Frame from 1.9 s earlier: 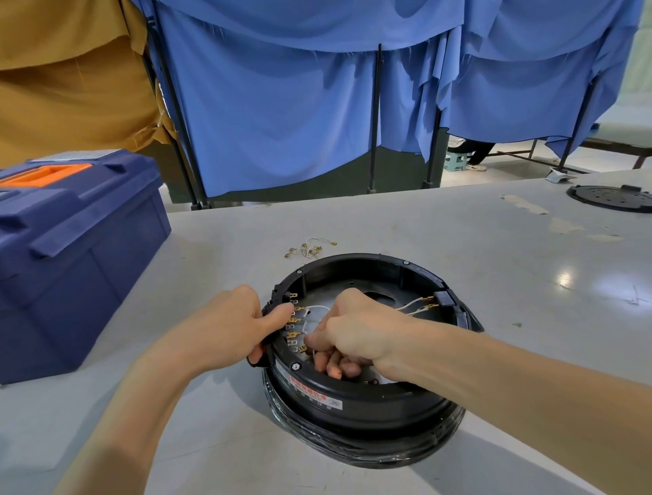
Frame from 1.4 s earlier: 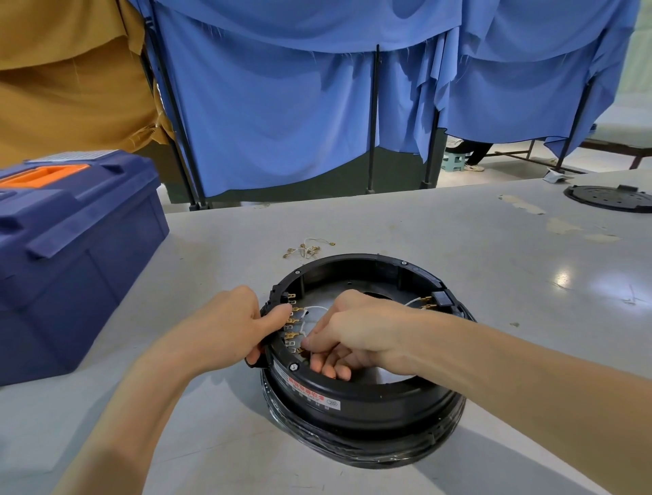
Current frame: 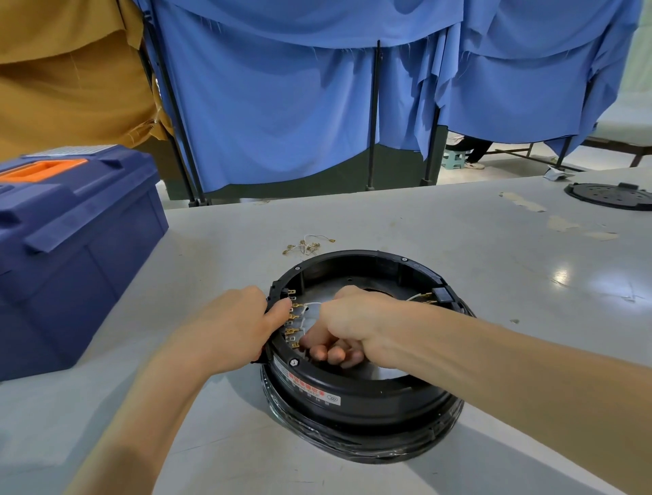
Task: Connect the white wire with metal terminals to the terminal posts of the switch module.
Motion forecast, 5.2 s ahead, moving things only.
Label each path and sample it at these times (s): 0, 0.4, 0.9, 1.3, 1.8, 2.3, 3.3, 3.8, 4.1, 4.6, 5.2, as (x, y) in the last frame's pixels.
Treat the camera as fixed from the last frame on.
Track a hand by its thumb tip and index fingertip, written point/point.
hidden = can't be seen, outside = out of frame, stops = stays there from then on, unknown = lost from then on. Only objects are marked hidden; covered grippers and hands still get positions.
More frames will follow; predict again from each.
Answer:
round black appliance base with switch module: (365, 353) (365, 354) (365, 352) (364, 354) (364, 354) (368, 350) (367, 339) (355, 334) (340, 334) (335, 333) (332, 332)
white wire with brass terminals: (302, 248) (302, 248) (302, 248) (302, 248) (302, 248) (302, 248) (302, 248) (302, 248) (302, 248) (302, 248) (319, 242)
left hand: (292, 296)/(251, 343) (290, 294)/(254, 334) (288, 294)/(255, 331) (288, 294)/(252, 333) (292, 296)/(250, 336) (283, 282)/(250, 310) (280, 272)/(247, 297) (293, 251)/(258, 273) (312, 257)/(318, 254) (305, 259)/(315, 263) (305, 259)/(313, 260)
right hand: (314, 344)/(311, 348) (313, 330)/(310, 351) (297, 324)/(303, 338) (317, 345)/(303, 350) (313, 345)/(303, 348) (309, 314)/(298, 321) (378, 252)/(358, 247) (376, 251)/(354, 244) (357, 256)/(340, 252) (317, 251)/(291, 240) (345, 226)/(334, 225)

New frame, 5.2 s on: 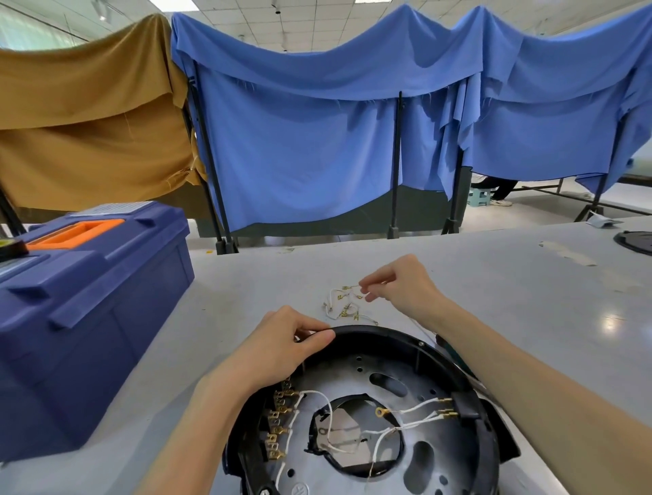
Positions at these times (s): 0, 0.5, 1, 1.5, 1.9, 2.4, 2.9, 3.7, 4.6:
round black appliance base with switch module: (365, 426) (366, 432) (366, 432) (366, 432) (366, 432) (368, 445) (406, 460) (406, 469) (405, 469)
white wire with brass terminals: (346, 304) (340, 299) (343, 306) (346, 322) (356, 328) (344, 394) (343, 411) (339, 419) (339, 421)
left hand: (332, 330)/(341, 330) (326, 284)/(332, 291) (325, 300)/(332, 290) (337, 316)/(351, 307) (314, 328)/(307, 325) (285, 347)/(268, 381) (305, 354)/(295, 392) (308, 361)/(297, 393) (307, 361)/(297, 393)
right hand: (375, 288)/(363, 286) (362, 284)/(352, 269) (370, 266)/(351, 278) (346, 301)/(343, 306) (358, 309)/(354, 306) (338, 379)/(336, 373) (337, 389)/(333, 385) (338, 400)/(334, 395) (341, 401)/(337, 396)

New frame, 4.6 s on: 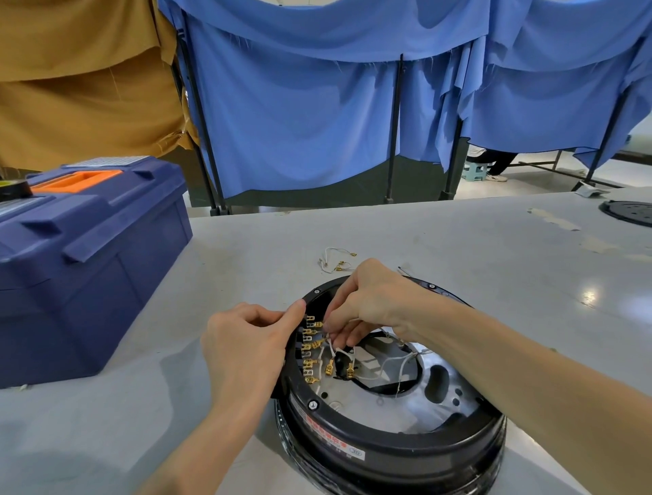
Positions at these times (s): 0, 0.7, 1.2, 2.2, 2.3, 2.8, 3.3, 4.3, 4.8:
left hand: (306, 296)/(296, 322) (306, 296)/(298, 325) (304, 295)/(295, 326) (310, 301)/(296, 327) (310, 301)/(291, 329) (306, 306)/(281, 347) (307, 306)/(276, 345) (305, 306)/(281, 344) (306, 305)/(284, 345)
right hand: (335, 333)/(332, 329) (331, 335)/(328, 329) (326, 334)/(322, 323) (323, 320)/(330, 313) (328, 318)/(335, 312) (319, 334)/(335, 345) (322, 345)/(314, 333) (320, 338)/(323, 337) (320, 338)/(323, 337)

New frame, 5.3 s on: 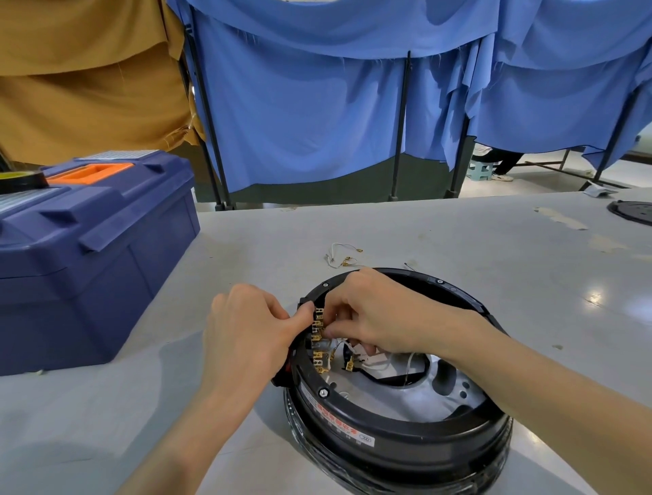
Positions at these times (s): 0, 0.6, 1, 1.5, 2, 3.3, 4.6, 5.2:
right hand: (322, 325)/(326, 329) (328, 326)/(336, 331) (329, 325)/(339, 331) (330, 325)/(335, 327) (333, 324)/(343, 337) (337, 334)/(330, 332) (333, 337)/(337, 340) (315, 341)/(335, 353)

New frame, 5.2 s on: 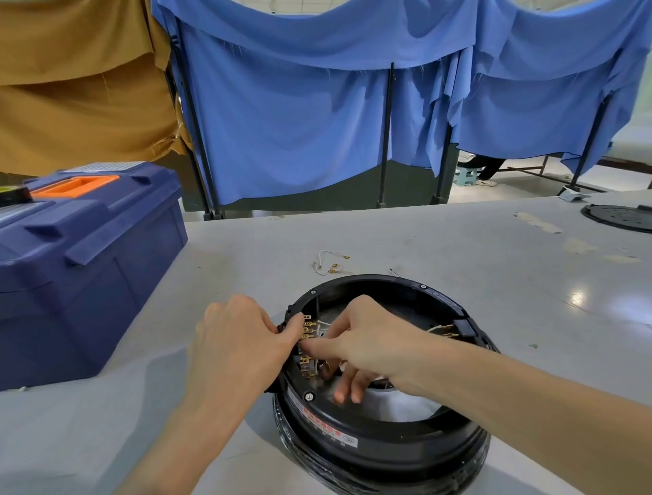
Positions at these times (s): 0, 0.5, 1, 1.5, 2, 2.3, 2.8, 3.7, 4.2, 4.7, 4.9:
left hand: (304, 311)/(269, 351) (302, 311)/(265, 352) (306, 306)/(275, 339) (302, 307)/(272, 337) (301, 308)/(273, 339) (304, 309)/(266, 344) (304, 306)/(267, 348) (303, 309)/(265, 347) (301, 308)/(262, 346) stops
right hand: (301, 347)/(321, 359) (326, 344)/(326, 350) (316, 351)/(324, 359) (319, 358)/(320, 360) (315, 353)/(319, 346) (318, 350)/(321, 347) (317, 354)/(318, 356) (324, 346)/(324, 361) (328, 347)/(323, 348) (328, 350)/(316, 351) (329, 351)/(317, 349)

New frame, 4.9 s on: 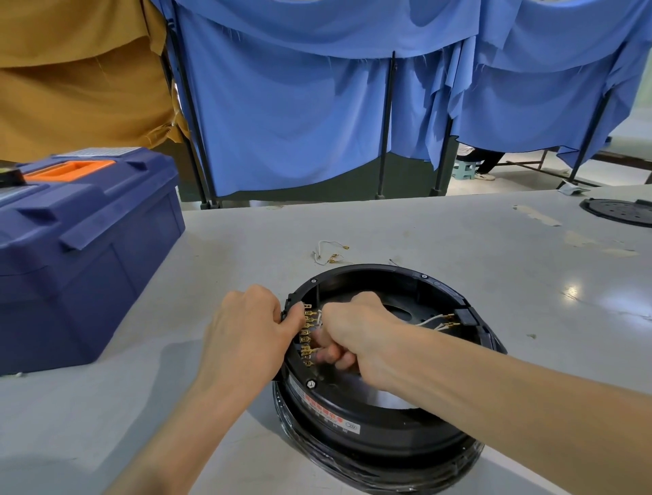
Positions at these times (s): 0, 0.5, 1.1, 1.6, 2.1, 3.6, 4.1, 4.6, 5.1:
left hand: (302, 299)/(261, 331) (311, 298)/(257, 334) (307, 304)/(256, 346) (304, 304)/(260, 350) (301, 304)/(259, 347) (301, 303)/(264, 338) (301, 306)/(260, 341) (302, 304)/(261, 336) (301, 295)/(249, 338)
right hand: (330, 340)/(318, 337) (312, 360)/(323, 359) (317, 356)/(317, 365) (317, 359)/(319, 357) (320, 358)/(332, 357) (321, 351)/(324, 363) (319, 352)/(321, 363) (325, 351)/(325, 364) (322, 328)/(328, 329)

